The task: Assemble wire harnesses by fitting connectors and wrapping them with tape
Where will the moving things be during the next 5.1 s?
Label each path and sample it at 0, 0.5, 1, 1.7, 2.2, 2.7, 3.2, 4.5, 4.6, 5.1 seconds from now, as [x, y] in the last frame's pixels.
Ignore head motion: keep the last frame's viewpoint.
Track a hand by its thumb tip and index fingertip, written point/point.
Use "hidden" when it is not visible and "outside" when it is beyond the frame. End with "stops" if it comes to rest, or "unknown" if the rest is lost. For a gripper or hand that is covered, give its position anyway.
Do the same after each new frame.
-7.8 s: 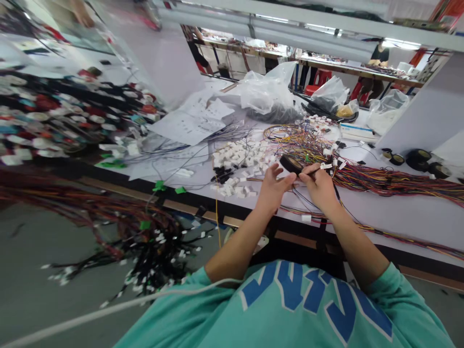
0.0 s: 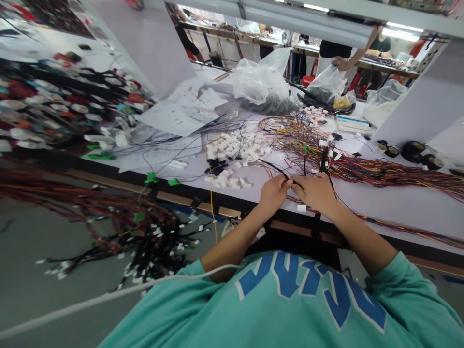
black tape roll: [302, 188] [308, 179] [306, 180] [340, 169] [358, 174] [356, 175] [359, 174] [361, 185] stops
multicolored wire harness with white connectors: [294, 195] [292, 194] [292, 197] [298, 194] [296, 193] [290, 195] [292, 185] [278, 175] [276, 175] [292, 190]
left hand: [288, 182]/[291, 184] [287, 180]/[290, 184] [288, 181]/[288, 187] [292, 180]/[291, 177] [287, 176]/[283, 188] [250, 166]/[254, 163] [231, 150]/[231, 149] [239, 121]/[262, 135] [238, 121]/[265, 140] [298, 155]/[297, 172]
right hand: [294, 185]/[291, 181] [292, 183]/[292, 185] [295, 186]/[291, 185] [326, 181]/[320, 180] [351, 169]/[347, 168] [348, 171]/[344, 169] [351, 175]/[355, 166] [273, 174]/[270, 179] [272, 178]/[269, 181] [293, 152]/[290, 157]

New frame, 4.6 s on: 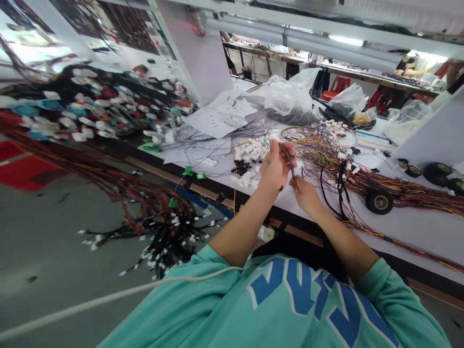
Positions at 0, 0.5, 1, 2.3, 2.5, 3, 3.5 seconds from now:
black tape roll: [379, 201] [379, 201] [379, 201] [365, 195] [338, 194] stops
multicolored wire harness with white connectors: [296, 182] [313, 198] [316, 201] [321, 204] [319, 202] [322, 203] [324, 203]
left hand: [272, 131]/[291, 149] [324, 166]/[318, 181] [325, 178]/[315, 177] [329, 180]/[321, 177] [330, 182]/[326, 180] [329, 191]/[333, 187] [333, 185]/[331, 188]
right hand: [290, 185]/[286, 187] [318, 162]/[313, 167] [328, 164]/[323, 170] [362, 203]/[362, 191] [341, 203]/[336, 190] [338, 198]/[332, 188] [335, 192]/[330, 186]

